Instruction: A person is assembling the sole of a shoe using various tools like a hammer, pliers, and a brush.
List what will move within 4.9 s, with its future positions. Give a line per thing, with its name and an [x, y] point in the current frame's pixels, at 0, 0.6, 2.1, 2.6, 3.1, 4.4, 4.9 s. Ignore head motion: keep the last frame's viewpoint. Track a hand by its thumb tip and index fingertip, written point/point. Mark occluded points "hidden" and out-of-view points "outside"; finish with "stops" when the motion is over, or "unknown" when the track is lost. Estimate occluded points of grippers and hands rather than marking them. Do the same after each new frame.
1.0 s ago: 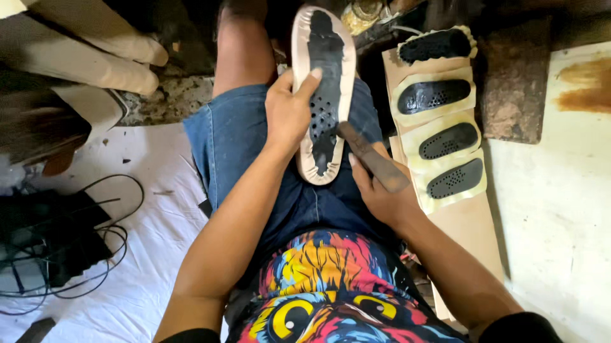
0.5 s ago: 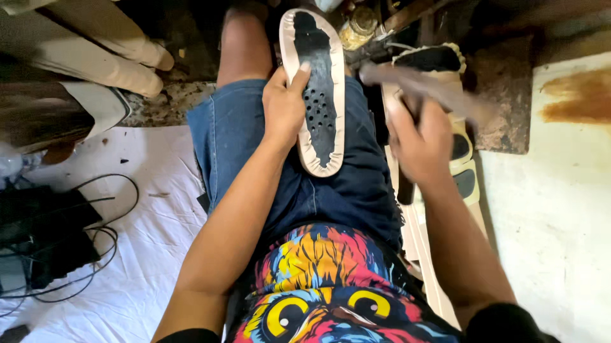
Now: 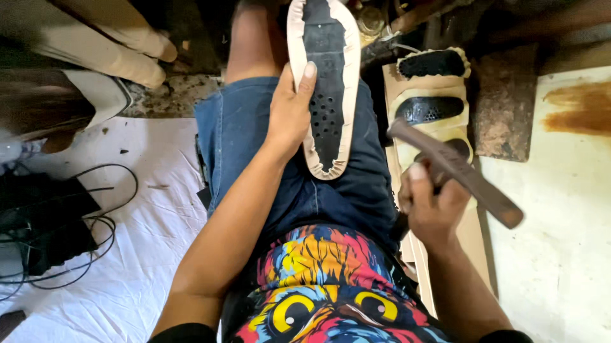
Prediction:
black insole with pale pink wrapped edge: [326, 84] [318, 82] [318, 74] [315, 81] [327, 147] [320, 158] [334, 98]
cobbler's hammer: [447, 171] [385, 104] [490, 115] [432, 123] [479, 118] [457, 128] [419, 82]
left hand: [311, 67]/[314, 62] [282, 51]/[297, 46] [302, 62]/[306, 49] [309, 72]/[291, 49] [323, 101]/[331, 101] [329, 146]/[329, 133] [346, 124]/[351, 83]
right hand: [404, 162]/[403, 163] [344, 99]/[360, 106] [453, 117]/[439, 127] [355, 103]/[365, 99] [465, 113]/[443, 119] [426, 124]/[419, 151] [372, 109]/[379, 92]

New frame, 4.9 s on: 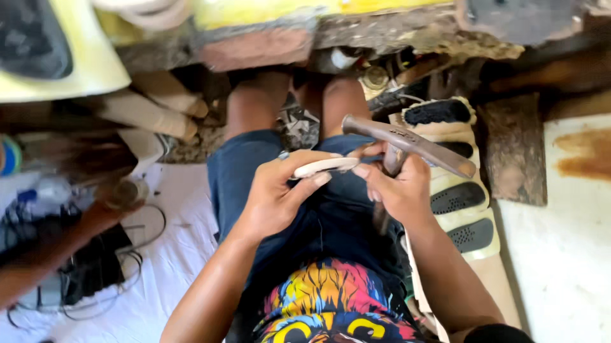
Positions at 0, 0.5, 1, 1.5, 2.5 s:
black insole with pale pink wrapped edge: [323, 168] [314, 172] [298, 171] [293, 167] [279, 192]
cobbler's hammer: [401, 150] [443, 188] [388, 175] [399, 173] hidden
left hand: [334, 189]/[337, 156] [317, 176]/[321, 165] [304, 175]/[306, 166] [290, 169]/[289, 159] [243, 185]/[245, 172]
right hand: [361, 172]/[368, 157] [373, 201]/[389, 210] [376, 185]/[390, 209] [364, 177]/[365, 191] outside

